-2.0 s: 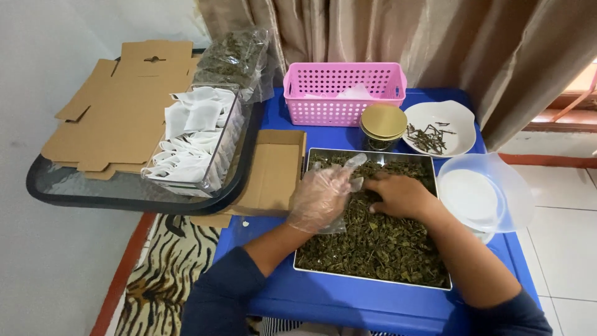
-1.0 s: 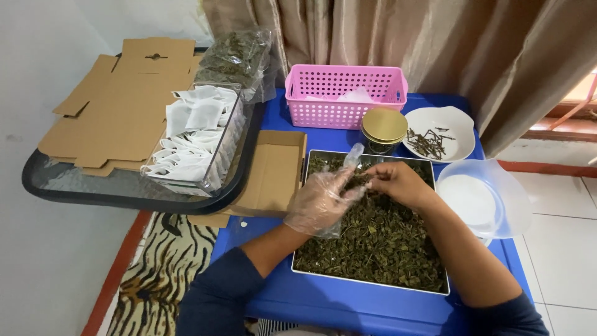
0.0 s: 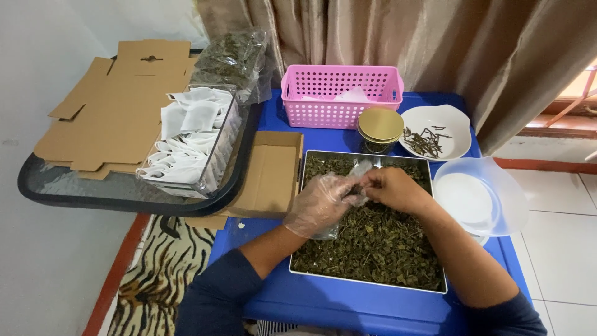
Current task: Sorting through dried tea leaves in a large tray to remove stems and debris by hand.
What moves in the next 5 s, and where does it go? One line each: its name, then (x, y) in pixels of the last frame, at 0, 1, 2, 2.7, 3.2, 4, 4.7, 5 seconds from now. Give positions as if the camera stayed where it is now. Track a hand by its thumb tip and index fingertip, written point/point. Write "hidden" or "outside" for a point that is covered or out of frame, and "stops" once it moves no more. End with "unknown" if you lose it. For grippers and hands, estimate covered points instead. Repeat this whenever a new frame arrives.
left hand: (353, 195)/(361, 183) (350, 175)/(360, 161) (346, 175)/(370, 175) (306, 203)/(343, 161) (319, 157)/(336, 148) (327, 179)/(319, 174) (346, 178)/(342, 165) (361, 168)/(368, 156)
right hand: (366, 192)/(362, 189) (371, 172)/(370, 170) (369, 169)/(365, 154) (381, 174)/(380, 165) (337, 231)/(335, 227) (342, 230)/(328, 206) (346, 210)/(359, 186) (366, 197)/(366, 183)

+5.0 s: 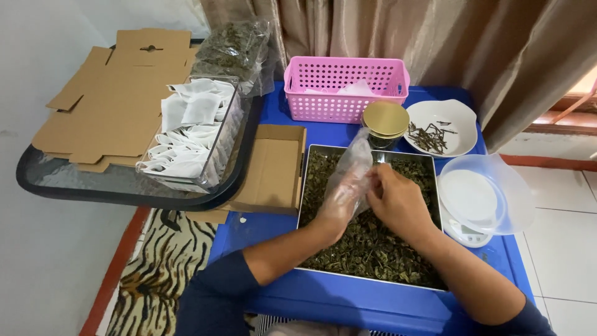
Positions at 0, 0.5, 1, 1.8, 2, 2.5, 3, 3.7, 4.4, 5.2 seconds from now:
left hand: (364, 165)/(372, 153) (378, 211)/(382, 191) (351, 172)/(349, 173) (377, 208)/(378, 198) (384, 219)/(388, 205) (375, 213)/(385, 197) (378, 218)/(386, 212) (393, 229)/(392, 219) (358, 187)/(355, 183) (345, 171)/(344, 162)
right hand: (368, 194)/(369, 179) (385, 176)/(383, 169) (388, 173)/(385, 174) (353, 173)/(352, 154) (353, 172)/(353, 150) (350, 183)/(353, 152) (344, 182)/(346, 146) (347, 190)/(340, 168) (396, 168)/(392, 161) (354, 186)/(363, 193)

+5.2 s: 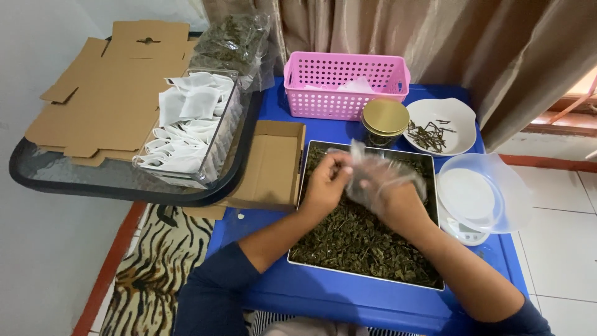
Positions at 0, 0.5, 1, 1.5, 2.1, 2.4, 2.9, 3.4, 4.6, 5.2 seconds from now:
left hand: (346, 167)/(345, 158) (371, 199)/(372, 197) (381, 215)/(380, 218) (386, 235)/(387, 238) (348, 164)/(344, 148) (340, 158)/(343, 160) (375, 194)/(379, 177) (392, 221)/(396, 220) (407, 236)/(407, 203) (400, 248)/(392, 254)
right hand: (355, 183)/(363, 189) (365, 190)/(363, 163) (374, 181)/(372, 167) (366, 186)/(363, 173) (338, 220)/(326, 188) (324, 211)/(318, 189) (331, 200)/(326, 178) (348, 198)/(345, 178) (343, 192)/(339, 166) (348, 191)/(341, 164)

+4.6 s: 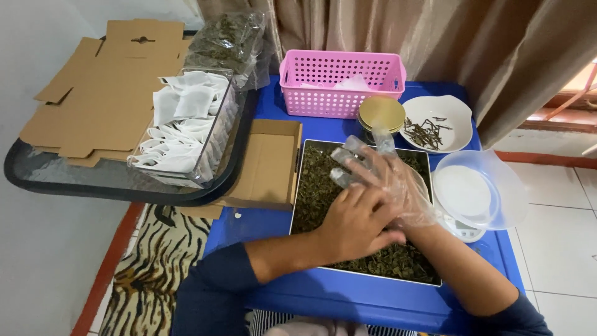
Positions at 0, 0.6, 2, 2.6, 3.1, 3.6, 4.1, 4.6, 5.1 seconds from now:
thin curved tea stem: hidden hidden hidden (363, 191) (403, 188) (449, 184) stops
left hand: (404, 238)/(404, 204) (399, 250)/(390, 255) (349, 206)/(353, 203) (353, 193)/(358, 186) (355, 219)/(358, 213) (335, 192)/(339, 184) (343, 188)/(341, 180) (344, 183)/(344, 171) (342, 188)/(343, 177)
right hand: (341, 194)/(336, 167) (345, 192)/(338, 165) (374, 193)/(371, 195) (380, 194)/(374, 197) (418, 200)/(419, 203) (366, 200)/(365, 204) (343, 178)/(351, 175) (372, 174)/(378, 178) (461, 175)/(458, 169)

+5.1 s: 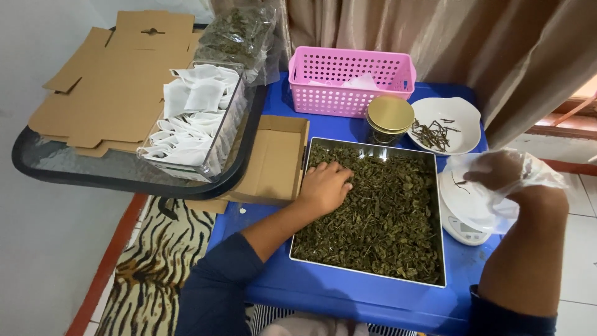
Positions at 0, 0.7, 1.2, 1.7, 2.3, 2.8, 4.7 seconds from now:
short dark tea stem: (462, 182) (458, 171) hidden hidden hidden hidden hidden
left hand: (350, 185)/(351, 174) (349, 181)/(351, 169) (355, 199)/(361, 174) (352, 198)/(356, 175) (352, 197)/(356, 173) (346, 187)/(350, 173) (354, 188)/(356, 182)
right hand: (470, 176)/(467, 171) (376, 189)/(368, 188) (407, 169)/(410, 160) (445, 192)/(456, 173) (471, 141)/(470, 139) (384, 167)/(391, 165) (429, 117)/(452, 121)

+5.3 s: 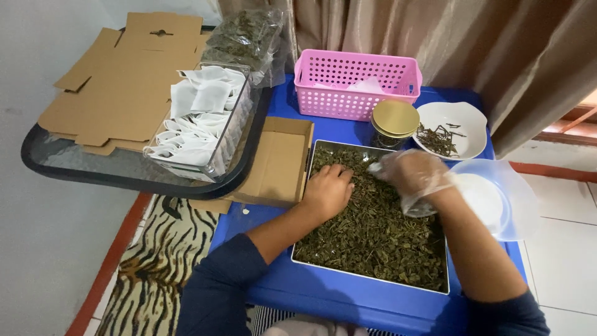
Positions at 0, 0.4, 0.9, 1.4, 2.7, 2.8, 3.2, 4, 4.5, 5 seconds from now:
left hand: (351, 186)/(349, 176) (353, 178)/(359, 168) (354, 192)/(356, 181) (343, 192)/(346, 180) (361, 183)/(362, 180) (358, 183)/(359, 182) (360, 183)/(359, 174) (359, 205)/(361, 181) (347, 194)/(349, 181) (344, 188)/(344, 177)
right hand: (391, 177)/(404, 173) (376, 197)/(373, 192) (375, 202)/(369, 195) (365, 205)/(374, 201) (369, 184)/(370, 184) (370, 186)/(373, 183) (367, 185)/(365, 181) (426, 178)/(406, 152) (380, 199)/(383, 199) (383, 169)/(399, 175)

